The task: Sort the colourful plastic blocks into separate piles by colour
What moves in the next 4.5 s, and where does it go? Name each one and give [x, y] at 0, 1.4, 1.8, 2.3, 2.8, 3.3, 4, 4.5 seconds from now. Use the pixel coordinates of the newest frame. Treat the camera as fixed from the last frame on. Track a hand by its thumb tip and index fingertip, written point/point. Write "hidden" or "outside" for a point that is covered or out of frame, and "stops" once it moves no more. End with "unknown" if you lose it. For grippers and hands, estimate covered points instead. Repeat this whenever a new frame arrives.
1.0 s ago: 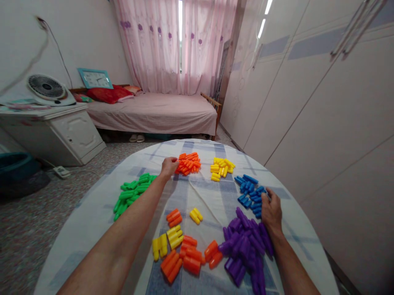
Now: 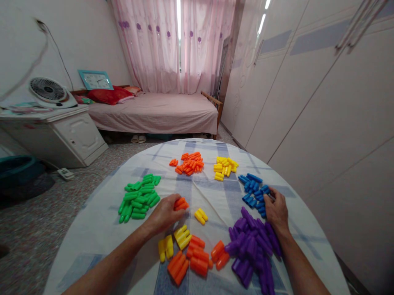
orange plastic block: [178, 267] [180, 267] [185, 264] [175, 197] [176, 169] [174, 174] [174, 174] hidden
pair of orange plastic blocks: [198, 256] [198, 256] [198, 256] [198, 256] [198, 256] [206, 262] [188, 188] [182, 165]
left hand: [181, 207]/[179, 207] [179, 273]/[189, 258] [186, 278]/[188, 255] [174, 201]/[178, 195] [178, 172]/[181, 166] [206, 269]/[209, 261] [190, 195]/[192, 188] [181, 164]/[183, 162]

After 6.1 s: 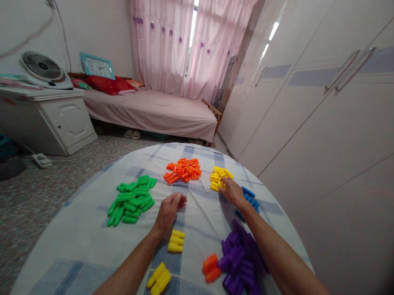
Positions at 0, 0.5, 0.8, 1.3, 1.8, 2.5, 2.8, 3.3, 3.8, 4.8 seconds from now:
yellow plastic block: [177, 241] [176, 243] [187, 223] [217, 181] hidden hidden hidden hidden hidden hidden
yellow plastic block: [159, 279] [159, 279] [159, 279] [159, 279] [155, 285] [231, 177] hidden hidden hidden hidden
orange plastic block: [212, 268] [212, 268] [212, 268] [212, 268] [212, 268] [212, 268] [212, 268] [204, 257] [175, 171] hidden
left hand: [182, 194]/[186, 200] [178, 191]/[184, 198] [178, 193]/[185, 198] [181, 192]/[186, 200] [181, 196]/[183, 197] [182, 200]/[184, 198] [209, 236]/[212, 228] [204, 257]/[207, 255] [177, 176]/[179, 168] unknown
right hand: [222, 187]/[220, 181] [178, 251]/[171, 235] [188, 229]/[185, 213] [216, 187]/[216, 178] outside/[152, 279] [229, 178]/[230, 173] [274, 209]/[271, 204] [270, 215]/[265, 209] [268, 214]/[264, 210] outside

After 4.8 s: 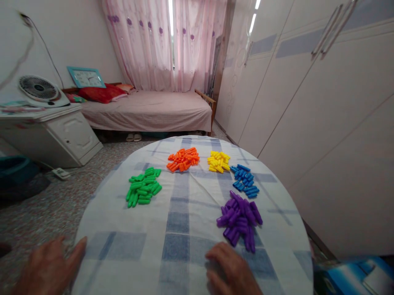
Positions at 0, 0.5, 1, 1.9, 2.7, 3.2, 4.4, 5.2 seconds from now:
pile of purple blocks: [239, 219] [239, 219] [239, 219] [214, 207] [185, 176] stops
pile of blue blocks: [244, 180] [244, 180] [244, 180] [244, 180] [240, 183] [212, 189] [201, 167] [201, 167]
pile of yellow blocks: [219, 161] [219, 161] [219, 161] [219, 161] [219, 161] [219, 161] [198, 167] [204, 172]
right hand: [215, 264]/[211, 259] [202, 270]/[196, 275] [213, 265]/[208, 260] [222, 195]/[223, 188] [240, 168]/[237, 165] [211, 181]/[207, 175] [205, 171]/[200, 171] [182, 159]/[183, 159]

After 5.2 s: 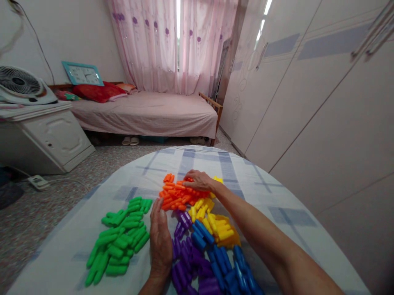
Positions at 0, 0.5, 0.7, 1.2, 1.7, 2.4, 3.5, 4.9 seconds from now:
pile of purple blocks: [190, 261] [190, 261] [190, 261] [190, 261] [190, 261] outside outside outside
pile of blue blocks: [225, 262] [225, 262] [225, 262] [225, 262] [225, 262] outside outside outside
pile of yellow blocks: [212, 221] [212, 221] [212, 221] [212, 221] [212, 221] [241, 239] [248, 237] [248, 237]
pile of orange blocks: [180, 193] [191, 221] [190, 217] [190, 217] [190, 221] [216, 247] [212, 242] [212, 242]
pile of green blocks: [119, 238] [119, 238] [119, 238] [119, 238] [119, 238] [119, 238] [161, 235] [189, 242]
left hand: [161, 212]/[162, 200] [163, 212]/[167, 201] [163, 213]/[167, 202] [162, 213]/[167, 201] [162, 212]/[162, 199] [212, 246]/[213, 236] [161, 224]/[164, 212] [190, 205]/[197, 203]
right hand: [183, 184]/[184, 182] [199, 235]/[189, 226] [212, 188]/[208, 184] [177, 181]/[177, 175] [164, 201]/[168, 201] [265, 264]/[254, 245] [278, 254]/[268, 237] [270, 251]/[263, 239]

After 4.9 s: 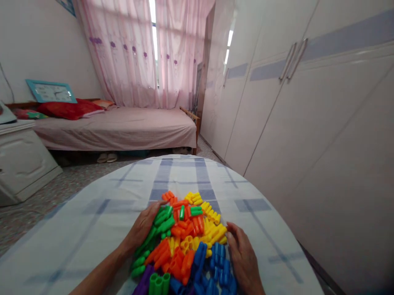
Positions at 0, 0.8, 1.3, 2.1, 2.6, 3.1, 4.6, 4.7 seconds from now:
pile of blue blocks: [212, 269] [212, 269] [222, 291] [187, 270] outside [195, 265] hidden hidden
pile of orange blocks: [182, 234] [182, 234] [188, 249] [152, 278] [152, 278] [152, 278] hidden hidden
pile of green blocks: [155, 236] [153, 243] [142, 245] [142, 245] [142, 245] [142, 245] hidden hidden
left hand: [159, 205]/[169, 205] [148, 261]/[150, 226] [190, 255]/[191, 230] [179, 276]/[172, 240] [184, 291]/[186, 237] outside [175, 212]/[178, 203] [180, 210]/[183, 201]
right hand: [230, 234]/[227, 226] [230, 235]/[227, 226] [220, 238]/[219, 223] [192, 258]/[197, 231] [197, 257]/[195, 227] outside [192, 210]/[193, 200] [190, 209]/[189, 198]

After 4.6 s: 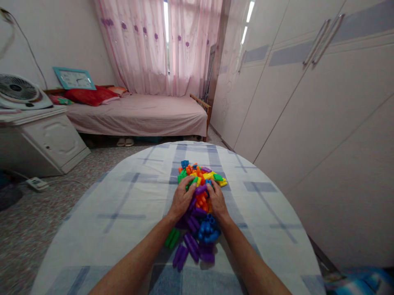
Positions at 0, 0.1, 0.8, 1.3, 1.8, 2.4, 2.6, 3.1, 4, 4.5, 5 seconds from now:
heap of mixed-colour blocks: [199, 205] [199, 204] [195, 199] [197, 199] [194, 205] [194, 218] [194, 220] [195, 213] [194, 219] [194, 212] [191, 198]
left hand: [196, 184]/[196, 178] [200, 181]/[202, 176] [169, 158]/[170, 156] [196, 162]/[196, 169] [207, 175]/[207, 177] [176, 219]/[182, 209] [159, 213]/[159, 201] [183, 197]/[184, 190] outside/[166, 236] [189, 275]/[195, 234] [188, 185]/[190, 178]
right hand: [208, 183]/[208, 177] [207, 182]/[205, 175] [235, 175]/[231, 173] [221, 180]/[221, 174] [213, 176]/[210, 169] [218, 208]/[210, 199] [230, 208]/[226, 200] [212, 193]/[208, 184] [234, 292]/[232, 249] [202, 269]/[198, 232] [193, 196]/[192, 182]

